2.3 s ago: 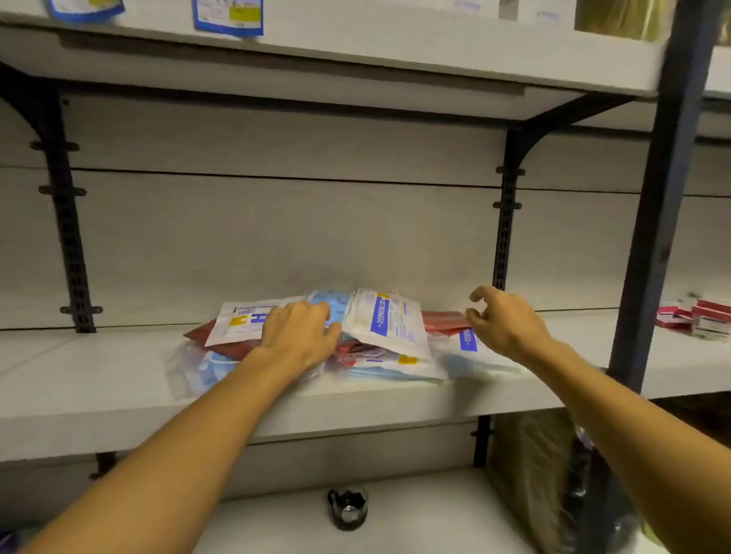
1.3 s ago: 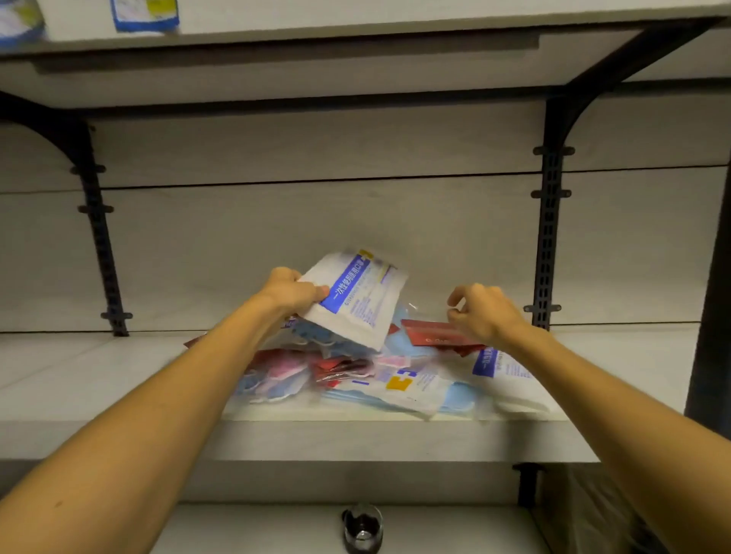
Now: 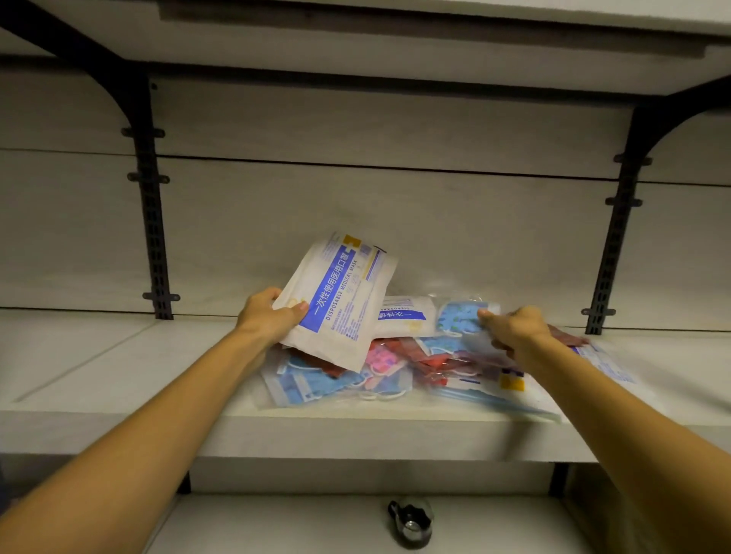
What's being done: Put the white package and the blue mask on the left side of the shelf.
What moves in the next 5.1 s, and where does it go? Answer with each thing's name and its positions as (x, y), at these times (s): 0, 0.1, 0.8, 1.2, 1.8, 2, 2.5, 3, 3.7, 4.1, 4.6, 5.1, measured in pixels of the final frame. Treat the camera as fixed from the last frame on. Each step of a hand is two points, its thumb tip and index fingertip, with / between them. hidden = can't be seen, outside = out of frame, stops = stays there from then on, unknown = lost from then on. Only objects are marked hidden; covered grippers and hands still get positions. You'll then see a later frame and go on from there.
white mask package with blue stripe: (339, 300) (338, 305) (371, 338) (154, 336) hidden hidden hidden outside outside outside outside outside
blue patterned mask in clear bag: (460, 319) (468, 324) (553, 362) (381, 343) outside outside outside outside outside outside outside outside
left hand: (306, 301)/(296, 304) (308, 307)/(298, 308) (322, 340)/(291, 334) (82, 371)/(51, 374) unknown
right hand: (472, 312)/(489, 331) (481, 338)/(497, 344) (543, 337)/(554, 328) (421, 342)/(425, 328) outside outside outside outside outside outside outside outside

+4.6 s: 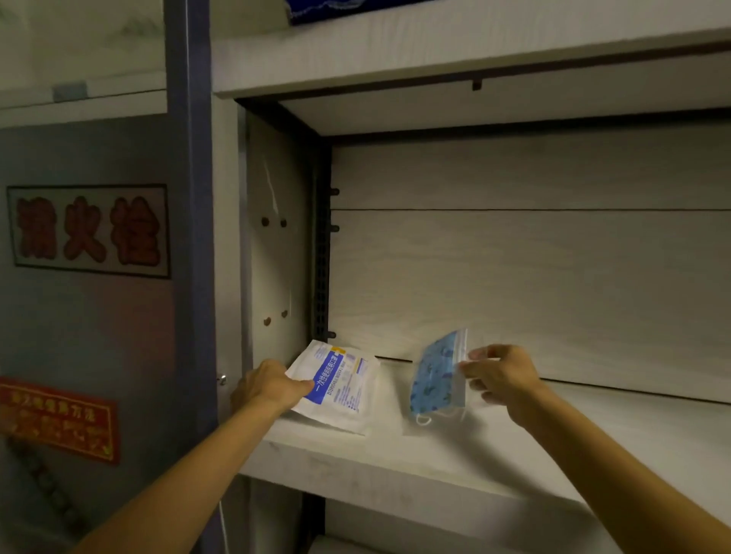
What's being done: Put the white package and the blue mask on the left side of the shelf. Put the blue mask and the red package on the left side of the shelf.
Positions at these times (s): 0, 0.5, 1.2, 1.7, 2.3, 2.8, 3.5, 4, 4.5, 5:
white mask package with blue stripe: (333, 385) (332, 390) (305, 383) stops
blue patterned mask in clear bag: (439, 376) (417, 391) (408, 390) stops
left hand: (315, 380)/(290, 385) (304, 379)/(284, 368) (364, 354)/(362, 340) (635, 437)/(611, 401) unknown
right hand: (460, 368)/(466, 361) (443, 382)/(450, 378) (506, 361)/(531, 339) outside unknown

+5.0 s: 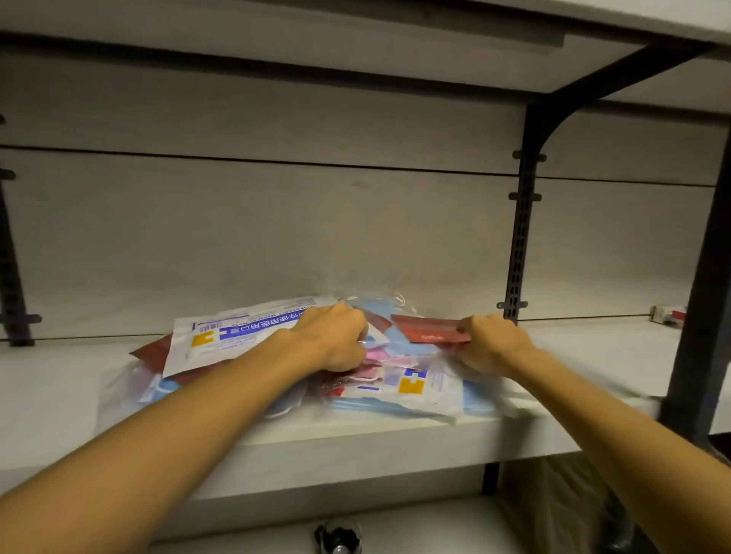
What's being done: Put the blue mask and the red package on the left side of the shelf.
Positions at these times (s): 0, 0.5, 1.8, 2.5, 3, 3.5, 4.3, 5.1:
blue mask with purple print in clear bag: (375, 334) (408, 348) (394, 399) outside hidden hidden hidden outside
red mask package: (432, 330) (441, 332) (455, 288) (187, 300) outside hidden outside outside
left hand: (358, 341)/(357, 343) (377, 358)/(400, 370) (362, 378)/(344, 397) outside unknown
right hand: (444, 341)/(460, 333) (467, 338)/(467, 335) (490, 275)/(486, 272) (214, 285)/(228, 282) outside unknown

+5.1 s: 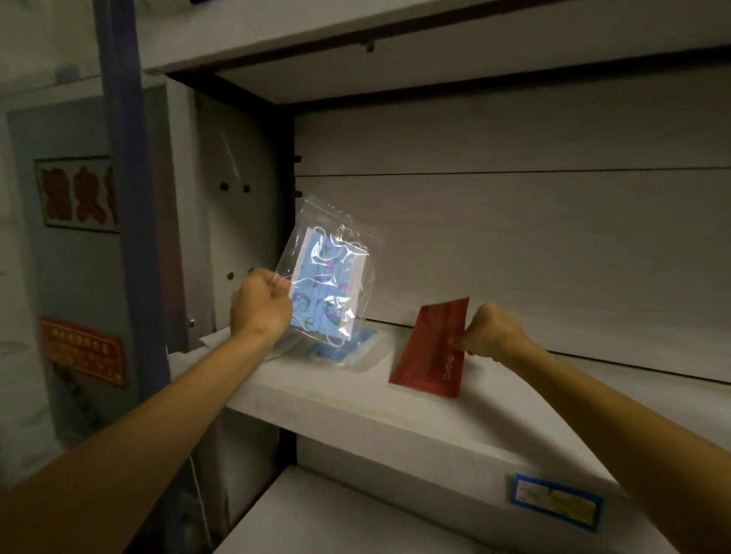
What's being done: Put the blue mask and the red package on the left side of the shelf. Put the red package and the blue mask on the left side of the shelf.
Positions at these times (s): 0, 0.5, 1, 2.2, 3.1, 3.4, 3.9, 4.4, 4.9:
blue mask with purple print in clear bag: (327, 283) (354, 285) (423, 336) (512, 345) (334, 329) (345, 342) (352, 348) stops
red mask package: (432, 347) (430, 364) stops
left hand: (283, 280)/(282, 285) (319, 277)/(319, 282) (394, 316)/(393, 319) (479, 323)/(478, 328) (326, 302)/(323, 306) (328, 321)/(323, 321) (369, 326)/(367, 306) (483, 352)/(477, 324) outside
right hand: (446, 340)/(465, 342) (467, 331)/(486, 343) (571, 379)/(583, 388) (637, 359)/(637, 364) (448, 330)/(466, 322) (446, 328)/(466, 320) (462, 337)/(485, 323) (690, 424)/(719, 387) unknown

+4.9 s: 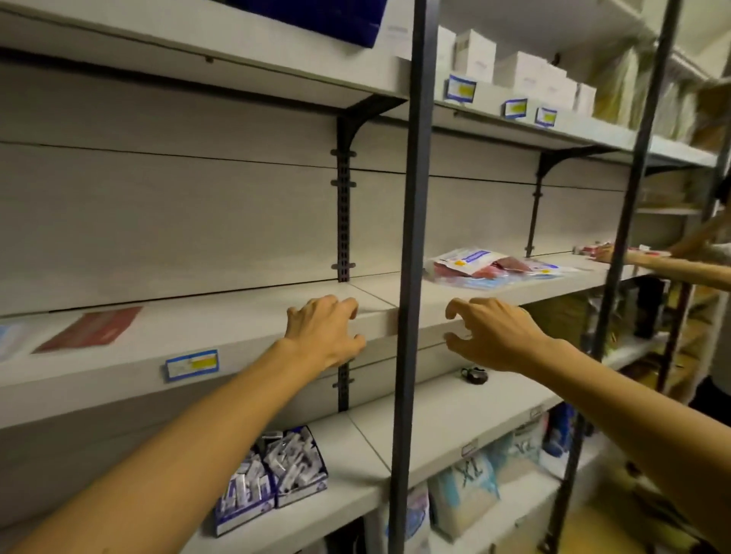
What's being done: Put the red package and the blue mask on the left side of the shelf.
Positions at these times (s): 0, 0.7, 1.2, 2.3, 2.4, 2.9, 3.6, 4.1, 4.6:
red mask package: (511, 265) (511, 265) (511, 265) (511, 265) (511, 265) (515, 267) (521, 242) (517, 237) (522, 236)
left hand: (363, 332)/(353, 309) (507, 292)/(498, 278) (506, 276)/(498, 267) (520, 262)/(508, 263) (517, 261)/(503, 262) (513, 268)/(498, 265) (514, 246)/(514, 250) (508, 242)/(514, 243) (514, 240)/(516, 239)
right hand: (438, 333)/(443, 311) (537, 305)/(540, 291) (541, 287)/(544, 279) (591, 274)/(586, 267) (586, 268)/(582, 261) (559, 259)/(553, 255) (529, 258)/(535, 262) (535, 261)/(540, 259) (538, 259)/(537, 260)

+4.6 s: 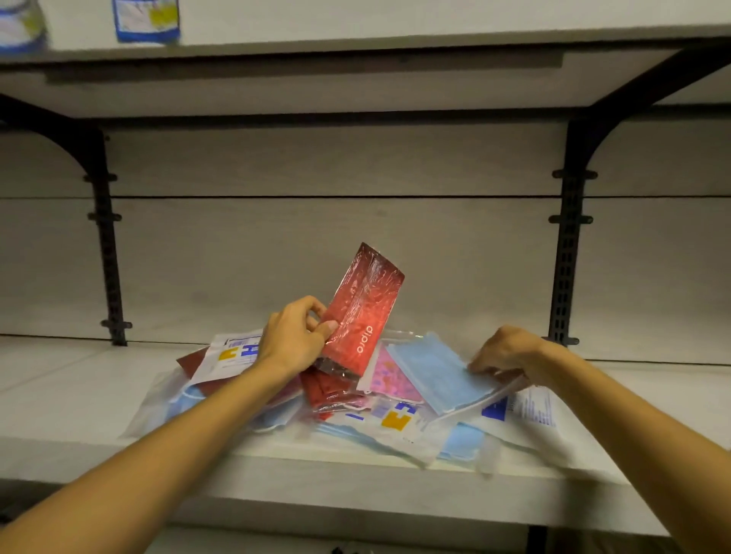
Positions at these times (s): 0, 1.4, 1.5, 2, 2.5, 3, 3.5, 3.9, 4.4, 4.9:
red mask package: (360, 312) outside outside outside outside outside outside outside outside outside
plain blue mask in clear bag: (443, 372) outside outside outside outside outside outside outside outside outside
left hand: (337, 319)/(328, 318) outside outside outside outside outside outside outside outside outside
right hand: (468, 372)/(477, 374) outside outside outside outside outside outside outside outside outside

